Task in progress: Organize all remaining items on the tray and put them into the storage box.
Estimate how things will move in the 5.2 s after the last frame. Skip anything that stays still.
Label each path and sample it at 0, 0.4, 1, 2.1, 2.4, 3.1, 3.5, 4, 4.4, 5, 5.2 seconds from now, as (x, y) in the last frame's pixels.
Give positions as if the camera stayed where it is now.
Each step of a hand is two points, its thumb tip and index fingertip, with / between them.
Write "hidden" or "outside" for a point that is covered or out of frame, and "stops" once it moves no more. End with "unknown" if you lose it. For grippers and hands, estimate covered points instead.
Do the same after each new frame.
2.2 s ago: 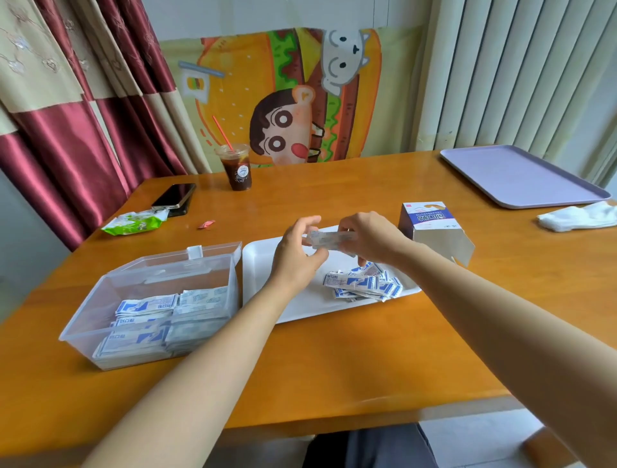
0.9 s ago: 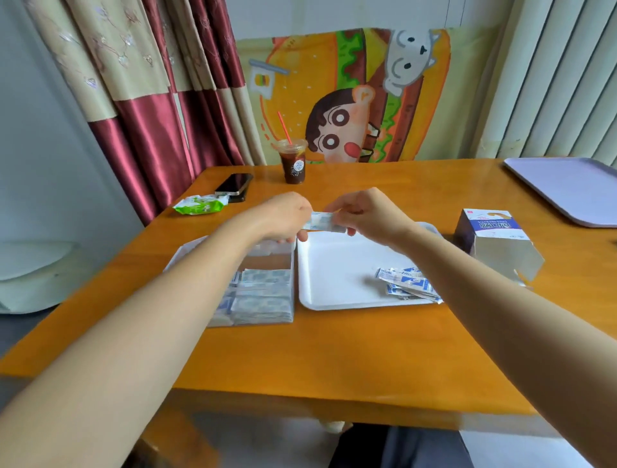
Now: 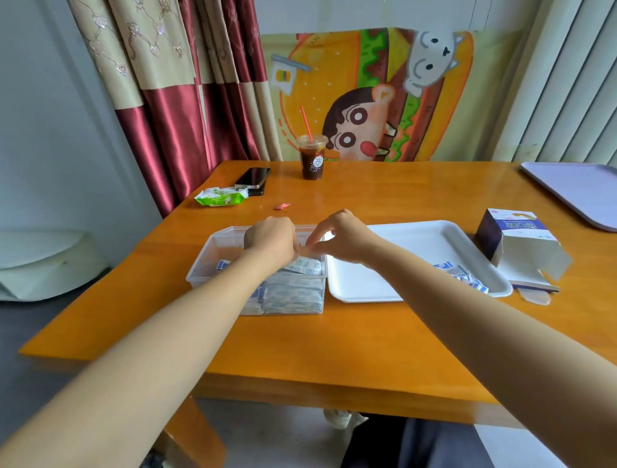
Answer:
bunch of blue-and-white wrapped bandages: (461, 277) (461, 277) (455, 276) (423, 251) (429, 254) (433, 256) (431, 258) (424, 258) (427, 259) (411, 220) (364, 221)
left hand: (292, 251)/(296, 250) (316, 209)/(314, 220) (436, 280)/(433, 251) (403, 263)/(401, 246) (404, 263)/(410, 247) (415, 261)/(420, 231) (415, 268)/(409, 233) (400, 261)/(400, 249) (403, 265)/(399, 254) (392, 220)/(386, 222) (334, 208)/(339, 217)
right hand: (304, 247)/(305, 247) (342, 219)/(341, 216) (431, 286)/(435, 261) (413, 271)/(414, 250) (421, 272)/(421, 256) (415, 268)/(412, 256) (414, 265)/(414, 250) (419, 260)/(413, 252) (428, 268)/(426, 253) (406, 228)/(404, 231) (360, 213)/(355, 220)

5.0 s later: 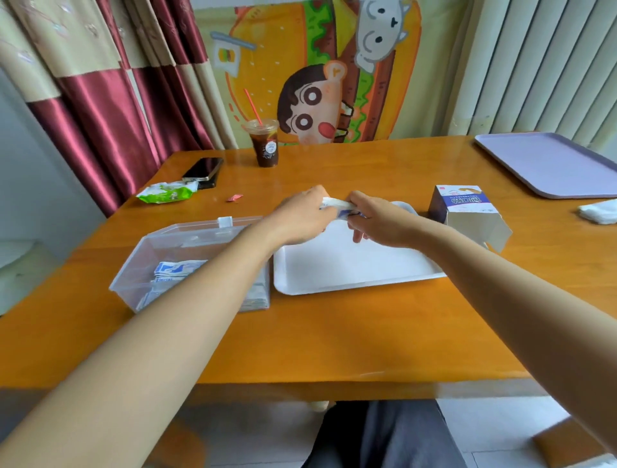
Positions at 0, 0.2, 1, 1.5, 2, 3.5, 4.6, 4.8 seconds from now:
bunch of blue-and-white wrapped bandages: (338, 206) (289, 207) (179, 278) (178, 289) (176, 280) (177, 259) (218, 245) (219, 246)
left hand: (332, 206)/(328, 208) (268, 198)/(273, 208) (146, 238)/(140, 241) (150, 243)/(143, 238) (144, 239)/(142, 238) (138, 232)/(136, 231) (186, 279)/(199, 274) (186, 280)/(198, 278)
right hand: (349, 213)/(348, 216) (295, 202)/(293, 209) (188, 273)/(181, 271) (171, 288)/(178, 279) (178, 275)/(177, 277) (176, 256)/(181, 258) (217, 240)/(220, 240) (215, 242)/(221, 244)

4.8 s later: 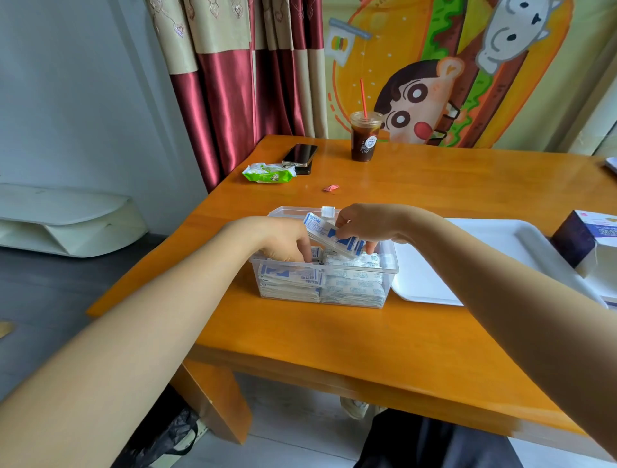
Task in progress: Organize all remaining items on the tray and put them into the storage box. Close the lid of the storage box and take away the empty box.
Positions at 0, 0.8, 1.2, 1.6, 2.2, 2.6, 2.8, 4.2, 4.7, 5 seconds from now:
bunch of blue-and-white wrapped bandages: (334, 235) (330, 221) (331, 225) (310, 238) (292, 255) stops
left hand: (306, 264)/(313, 264) (304, 257)/(307, 258) (307, 263)/(304, 276) (293, 226)/(294, 235) (293, 238)/(296, 241) (290, 221)/(268, 234) (285, 231)/(278, 234) (268, 214)/(272, 243) (267, 222)/(273, 230) (265, 227)/(270, 223)
right hand: (336, 232)/(336, 234) (334, 216)/(332, 219) (335, 222)/(331, 223) (318, 233)/(317, 230) (306, 251)/(299, 256) (368, 202)/(381, 198) (376, 214)/(385, 227) (304, 262)/(298, 265) (377, 202)/(381, 212) (378, 221)/(381, 222)

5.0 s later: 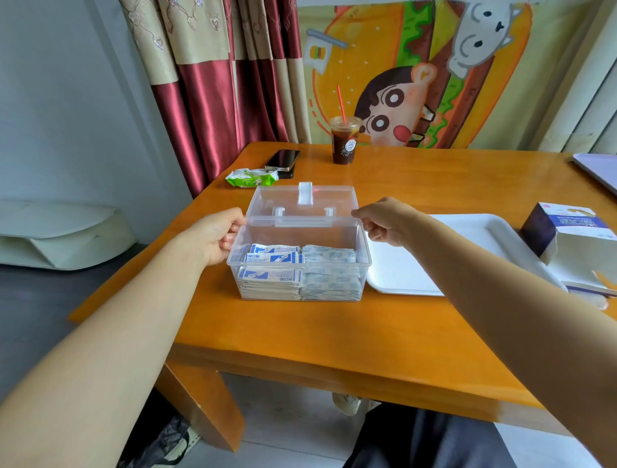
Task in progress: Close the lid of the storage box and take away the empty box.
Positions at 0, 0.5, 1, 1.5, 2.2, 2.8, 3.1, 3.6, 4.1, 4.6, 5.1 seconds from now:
clear plastic storage box with hinged lid: (301, 253) (302, 261) (308, 269) (304, 259) (309, 220) (338, 221) stops
purple-and-white cardboard bandage box: (571, 241) (571, 241) (571, 241) (571, 241) (571, 241) (571, 241) (571, 241) (549, 243) (553, 215) (426, 227) (263, 227)
left hand: (244, 228)/(249, 224) (227, 204)/(240, 211) (256, 225)/(249, 226) (270, 229)/(259, 237) (279, 202)/(268, 210) (410, 265)/(413, 247) (433, 283)/(413, 277) (457, 261)/(440, 266) (577, 233)/(516, 202) (452, 268)/(426, 209) (273, 260)/(227, 223)
right hand: (354, 219)/(356, 220) (373, 220)/(359, 207) (342, 241)/(323, 232) (314, 259)/(298, 224) (306, 226)/(310, 198) (422, 242)/(420, 229) (462, 264)/(453, 266) (601, 268)/(600, 257) outside (518, 192)/(491, 180) (304, 256)/(294, 230)

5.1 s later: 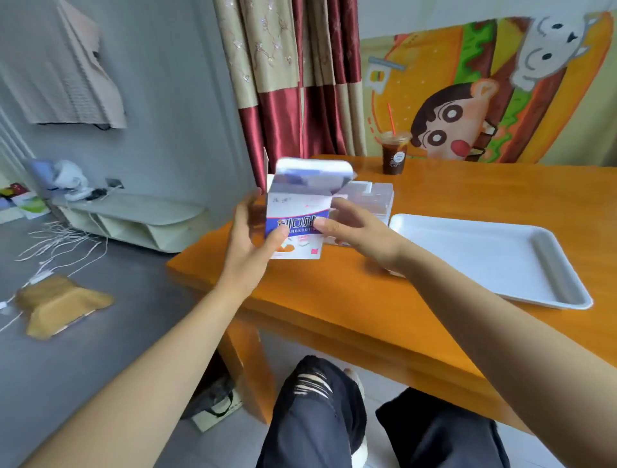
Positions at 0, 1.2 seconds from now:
purple-and-white cardboard bandage box: (300, 212) (174, 323)
left hand: (292, 223)/(268, 199) (162, 305)/(168, 318)
right hand: (314, 222)/(314, 208) (177, 245)/(175, 250)

